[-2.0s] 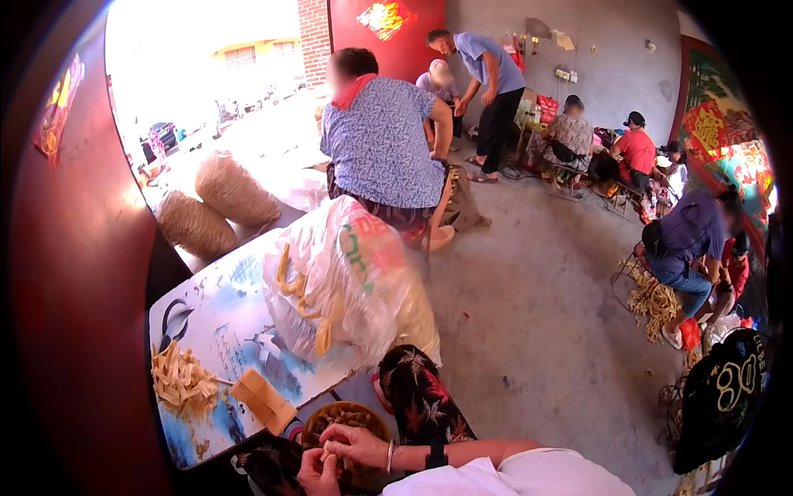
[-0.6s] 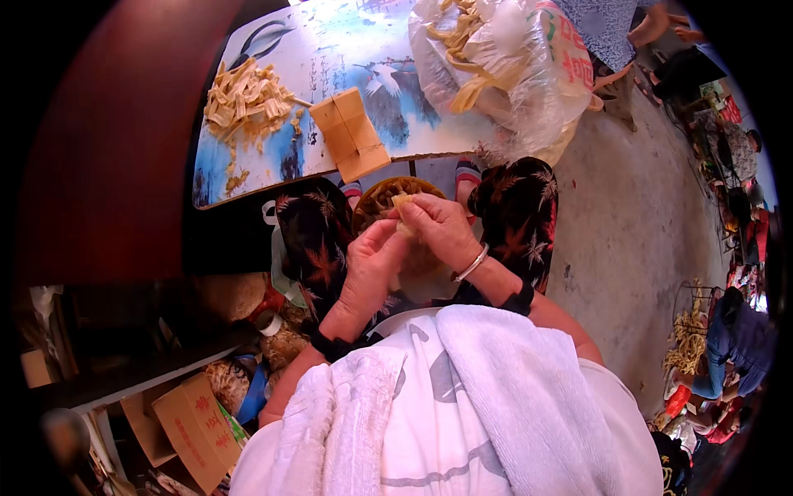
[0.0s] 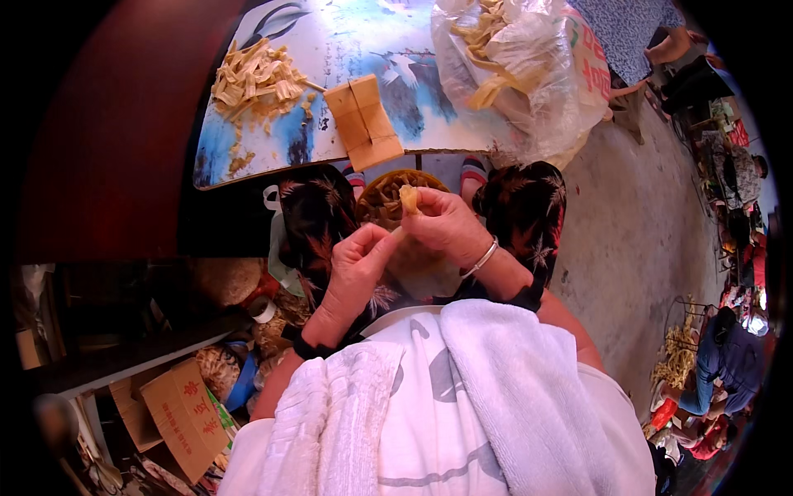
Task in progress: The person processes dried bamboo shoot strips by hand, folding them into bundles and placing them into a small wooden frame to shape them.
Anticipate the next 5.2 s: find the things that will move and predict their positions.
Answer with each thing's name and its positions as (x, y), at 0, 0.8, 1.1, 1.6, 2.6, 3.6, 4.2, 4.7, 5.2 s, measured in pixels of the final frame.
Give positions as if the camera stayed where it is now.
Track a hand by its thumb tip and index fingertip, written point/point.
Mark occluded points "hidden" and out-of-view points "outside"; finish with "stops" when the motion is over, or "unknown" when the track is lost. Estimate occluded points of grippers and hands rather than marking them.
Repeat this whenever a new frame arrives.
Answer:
short pale yellow strip: (408, 206) (365, 100) (388, 106) (403, 239) hidden hidden hidden hidden hidden
long pale yellow strip: (488, 91) (488, 91) (488, 91) (488, 91) (488, 91) (487, 108) (467, 138) (459, 250) (464, 167)
left hand: (393, 240)/(393, 250) (340, 113)/(337, 119) (320, 127)/(326, 128) (282, 147)/(289, 141) (280, 196)/(278, 177) (346, 210)/(352, 196) (449, 175)/(454, 174) (403, 240)/(408, 228) (437, 195)/(445, 186)
right hand: (402, 216)/(399, 211) (372, 105)/(381, 101) (387, 115)/(381, 116) (413, 248)/(415, 247) (400, 194)/(390, 183) (445, 176)/(445, 170) (446, 252)/(443, 244) (470, 158)/(457, 160) (428, 275)/(416, 245)

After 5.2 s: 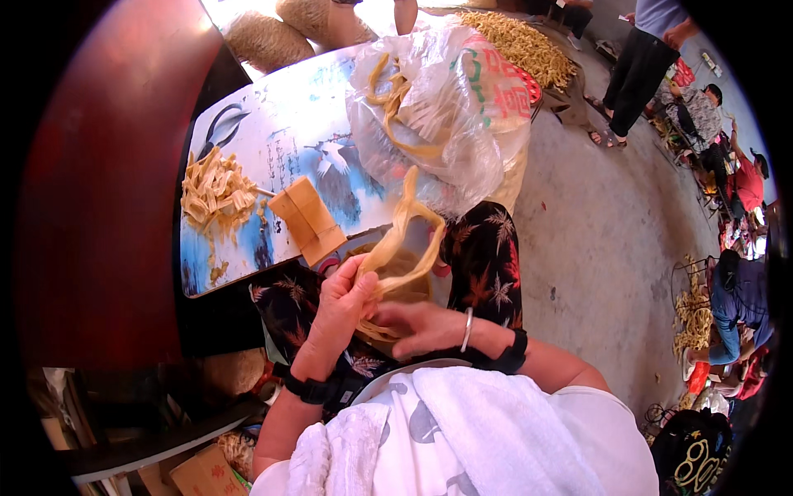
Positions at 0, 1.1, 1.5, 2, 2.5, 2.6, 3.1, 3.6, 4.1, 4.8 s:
long pale yellow strip: (389, 246) (357, 312) (394, 287) (392, 301) (375, 308) (383, 320) (382, 306) (371, 303) (378, 299) (364, 301)
left hand: (377, 274)/(385, 262) (349, 315)/(354, 305) (351, 318)/(357, 305) (370, 301)/(384, 303) (378, 312)/(380, 302) (381, 316)/(383, 308) (390, 313)/(383, 301) (375, 305)/(371, 298) (376, 305)/(369, 298) (353, 306)/(353, 299)
right hand: (393, 342)/(377, 318) (392, 298)/(383, 306) (415, 258)/(406, 261) (393, 294)/(389, 291) (387, 321)/(382, 316) (388, 308)/(383, 303) (377, 291)/(371, 297) (374, 300)/(369, 307) (377, 290)/(368, 297) (378, 296)/(380, 301)

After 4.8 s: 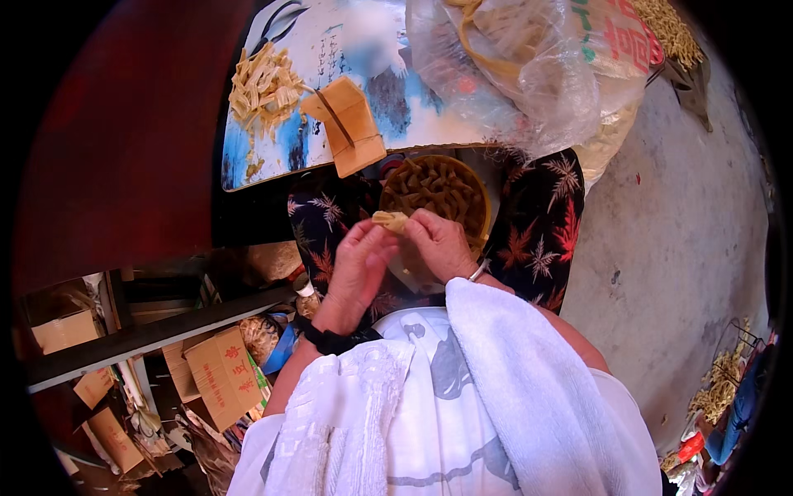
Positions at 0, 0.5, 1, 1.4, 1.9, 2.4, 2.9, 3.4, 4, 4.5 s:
long pale yellow strip: (390, 223) (383, 221) (403, 228) (399, 220) (396, 230) (343, 108) (339, 186) (359, 206) (404, 213) (416, 251)
left hand: (377, 225)/(381, 217) (384, 231)/(389, 217) (395, 239)/(404, 234) (392, 234)/(394, 241) (381, 243)/(386, 252) (329, 123)/(331, 126) (321, 123)/(330, 127) (351, 211)/(354, 203) (380, 228)/(387, 228) (407, 250)/(412, 242)
right hand: (407, 222)/(410, 226) (396, 223)/(402, 217) (403, 213)/(408, 210) (385, 238)/(386, 226) (399, 220)/(402, 219) (361, 94)/(369, 91) (381, 111)/(386, 104) (430, 217)/(436, 210) (400, 216)/(395, 211) (415, 250)/(413, 244)

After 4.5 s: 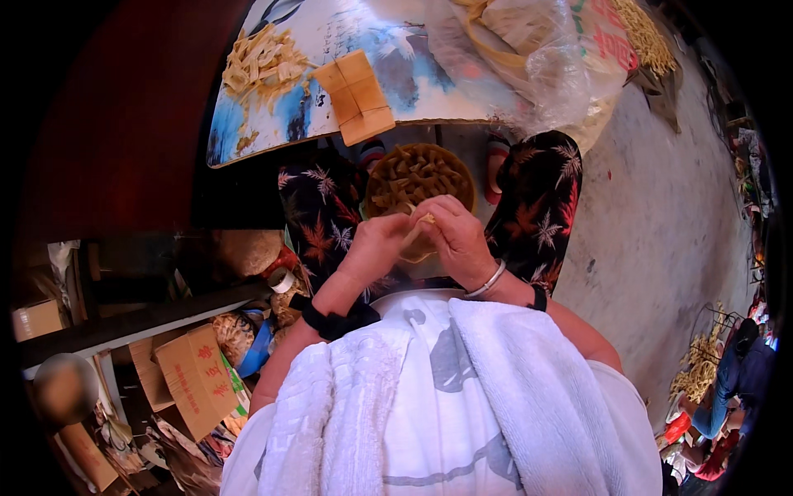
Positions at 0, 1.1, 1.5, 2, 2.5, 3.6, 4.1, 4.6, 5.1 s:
long pale yellow strip: (419, 228) (394, 225) (391, 212) (380, 195) (400, 206) (359, 87) (325, 200) (329, 227) (354, 198)
left hand: (405, 231)/(409, 223) (384, 217)/(388, 204) (380, 211)/(380, 212) (385, 208)/(387, 196) (392, 224)/(396, 225) (342, 93)/(342, 99) (310, 168)/(327, 167) (318, 222)/(333, 218) (354, 213)/(359, 206)
right hand: (423, 222)/(421, 215) (403, 215)/(391, 220) (399, 213)/(402, 210) (401, 221)/(406, 213) (390, 215)/(393, 207) (376, 79)/(381, 71) (406, 187)/(410, 177) (393, 179)/(387, 174) (362, 202)/(358, 189)

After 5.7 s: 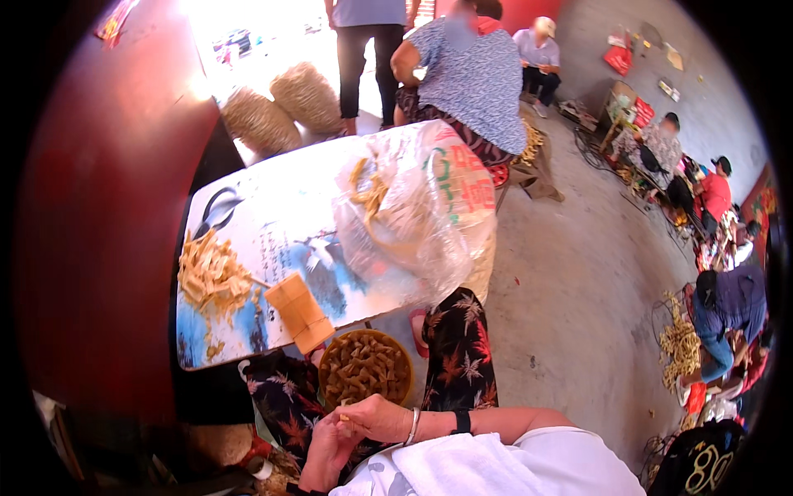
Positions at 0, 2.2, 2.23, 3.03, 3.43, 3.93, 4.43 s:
long pale yellow strip: (344, 419) (320, 392) (321, 392) (340, 386) (346, 378) (305, 328) (289, 297)
left hand: (346, 413)/(352, 409) (325, 394)/(324, 384) (327, 395)/(326, 384) (339, 398)/(335, 396) (341, 391)/(344, 395) (295, 342)/(297, 343) (278, 307)/(281, 313)
right hand: (342, 426)/(341, 421) (340, 399)/(340, 395) (338, 401)/(338, 397) (335, 393)/(335, 393) (348, 380)/(347, 376) (319, 309)/(318, 307) (308, 290)/(311, 283)

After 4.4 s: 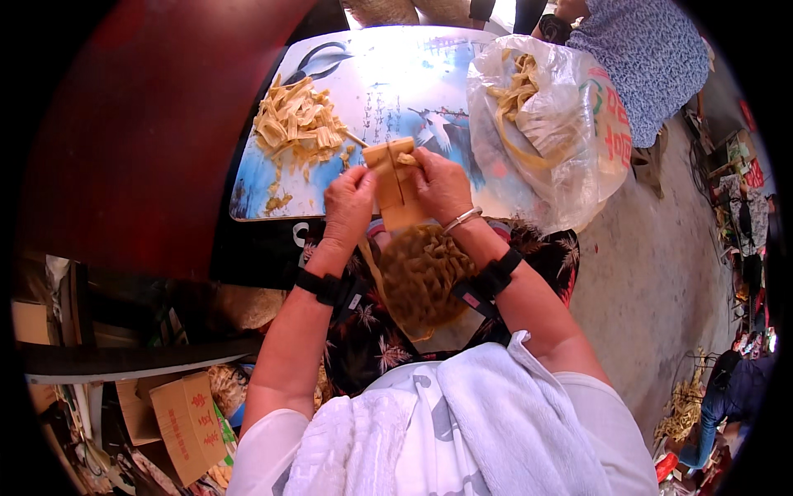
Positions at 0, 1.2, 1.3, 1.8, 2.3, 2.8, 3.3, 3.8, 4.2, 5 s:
long pale yellow strip: (388, 166) (368, 250) (389, 250) (403, 305) (418, 297) (420, 291) (416, 289) (410, 271) (422, 268) (416, 291)
left hand: (370, 173)/(371, 181) (364, 257)/(373, 252) (386, 266)/(390, 260) (400, 284)/(411, 290) (407, 303)/(412, 293) (412, 296)/(418, 277) (416, 293)/(410, 289) (397, 276)/(395, 265) (424, 289)/(425, 277) (408, 310)/(412, 318)
right hand: (413, 164)/(419, 158) (400, 257)/(393, 247) (393, 264)/(383, 253) (408, 313)/(407, 308) (424, 282)/(415, 282) (418, 287)/(413, 283) (418, 286)/(413, 286) (434, 284)/(435, 289) (430, 278)/(430, 270) (477, 237)/(470, 247)

